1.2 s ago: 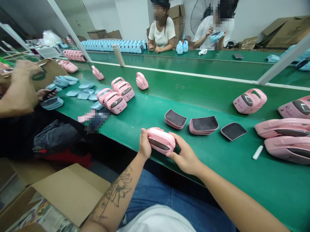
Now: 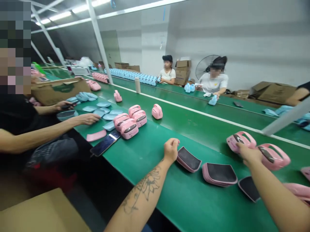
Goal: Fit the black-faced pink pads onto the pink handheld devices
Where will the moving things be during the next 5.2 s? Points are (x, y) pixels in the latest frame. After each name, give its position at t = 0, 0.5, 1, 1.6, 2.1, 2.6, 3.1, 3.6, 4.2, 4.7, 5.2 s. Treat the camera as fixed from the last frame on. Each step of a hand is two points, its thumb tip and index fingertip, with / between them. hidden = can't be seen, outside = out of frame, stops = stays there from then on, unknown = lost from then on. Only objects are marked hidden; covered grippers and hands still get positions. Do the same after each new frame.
pink handheld device: (241, 142) (255, 147) stops
pink handheld device: (157, 111) (157, 111) (157, 111) (157, 111) (157, 111) (165, 132) (180, 172) (188, 183) (189, 184) (190, 184) (197, 187)
black-faced pink pad: hidden hidden (224, 169) (226, 173) (231, 171) (230, 174) (209, 185) (198, 189) (196, 191) (194, 190) (202, 193)
left hand: (177, 139)/(180, 144) (184, 148)/(184, 148) (188, 153)/(188, 149) (211, 181)/(213, 162) (184, 137)/(182, 127) unknown
right hand: (236, 143)/(246, 147) (241, 154)/(244, 151) (240, 166)/(238, 166) (246, 172)/(230, 167) (252, 173)/(221, 159) (250, 176)/(223, 161) (214, 198)/(203, 168) (189, 207)/(197, 170) (190, 213)/(194, 171) (188, 205)/(194, 173) (199, 209)/(198, 178)

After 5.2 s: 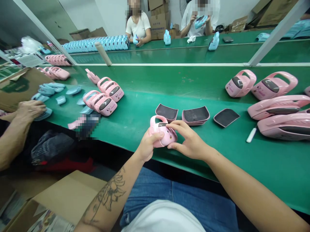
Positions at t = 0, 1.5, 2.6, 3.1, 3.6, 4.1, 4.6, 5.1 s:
pink handheld device: (162, 132) (158, 131) (158, 130) (191, 98) (210, 80) (233, 68) stops
black-faced pink pad: (170, 136) (160, 133) (161, 123) hidden hidden hidden hidden hidden
left hand: (165, 132)/(165, 122) (148, 132)/(157, 122) (134, 125)/(155, 120) (140, 99)/(147, 99) (159, 108)/(161, 107) (156, 104)/(158, 103) (159, 107)/(160, 103) (163, 106)/(164, 102)
right hand: (167, 147)/(164, 126) (170, 131)/(162, 136) (166, 143)/(167, 121) unknown

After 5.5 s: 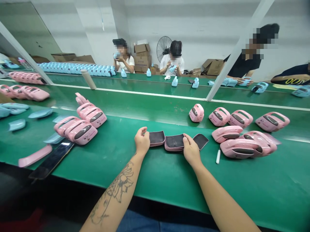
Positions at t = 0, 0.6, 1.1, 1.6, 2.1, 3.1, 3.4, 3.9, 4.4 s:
stack of black-faced pink pads: (156, 139) (158, 139) (158, 139) (159, 139) (158, 138) (157, 139) (159, 142) (166, 144) (168, 148)
stack of black-faced pink pads: (175, 142) (177, 144) (177, 143) (176, 144) (177, 144) (177, 144) (180, 142) (190, 132) (171, 139)
left hand: (147, 132)/(148, 129) (148, 130)/(150, 130) (148, 132)/(148, 132) (152, 132)/(152, 130) (149, 131)/(151, 130) (149, 133)/(152, 131) (150, 134)/(153, 133) (157, 133)/(161, 136) (154, 132)/(163, 131)
right hand: (185, 137)/(182, 134) (183, 139)/(184, 135) (185, 139)/(184, 135) (183, 139)/(184, 135) (183, 140)/(183, 134) (182, 142)/(183, 134) (185, 140)/(187, 133) (195, 135)/(200, 128) (175, 137)/(177, 131)

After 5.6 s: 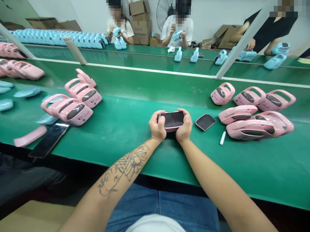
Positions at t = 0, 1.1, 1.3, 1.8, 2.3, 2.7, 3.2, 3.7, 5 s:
left hand: (162, 115)/(166, 112) (166, 120)/(164, 108) (162, 118)/(164, 108) (164, 117)/(167, 111) (161, 116)/(166, 111) (164, 117)/(166, 113) stops
right hand: (188, 115)/(178, 110) (193, 112)/(178, 111) (194, 111)/(179, 109) (193, 113)/(178, 111) (190, 112)/(178, 111) (189, 113)/(178, 111) (186, 115)/(178, 111) stops

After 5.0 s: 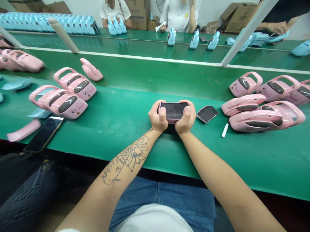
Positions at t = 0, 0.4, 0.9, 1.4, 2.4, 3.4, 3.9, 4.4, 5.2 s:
pink handheld device: (92, 70) (92, 70) (92, 70) (92, 70) (92, 70) (93, 73) (103, 73) (96, 140) (110, 144)
black-faced pink pad: hidden hidden (171, 110) (173, 108) (128, 147) (145, 132) (146, 135) (148, 149) (155, 150)
left hand: (162, 106)/(166, 103) (163, 107)/(165, 103) (157, 107)/(158, 105) (161, 111)/(162, 107) (115, 144)/(122, 132) (113, 85)/(94, 75) (105, 70)/(101, 69) (77, 144)/(101, 133) (108, 162)/(104, 133)
right hand: (188, 106)/(179, 103) (185, 106)/(181, 100) (183, 103)/(185, 104) (188, 101)/(188, 103) (136, 143)/(129, 139) (154, 122)/(141, 127) (155, 125)/(143, 128) (159, 138)/(137, 144) (164, 147)/(155, 145)

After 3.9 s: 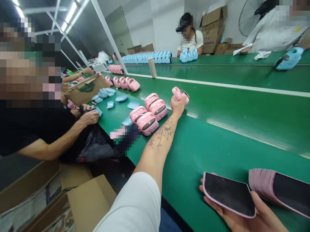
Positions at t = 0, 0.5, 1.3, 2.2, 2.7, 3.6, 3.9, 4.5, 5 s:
pink handheld device: (181, 96) (177, 178) (197, 199) (191, 184) outside outside outside outside outside
black-faced pink pad: (229, 195) outside outside outside outside outside outside outside outside
left hand: (186, 94)/(180, 92) (165, 179)/(180, 168) outside/(190, 177) (197, 212)/(185, 165) outside/(193, 198) outside/(202, 219) outside/(201, 231) outside outside
right hand: (250, 188)/(222, 178) outside/(239, 226) outside outside outside/(248, 226) outside/(215, 227) outside outside outside

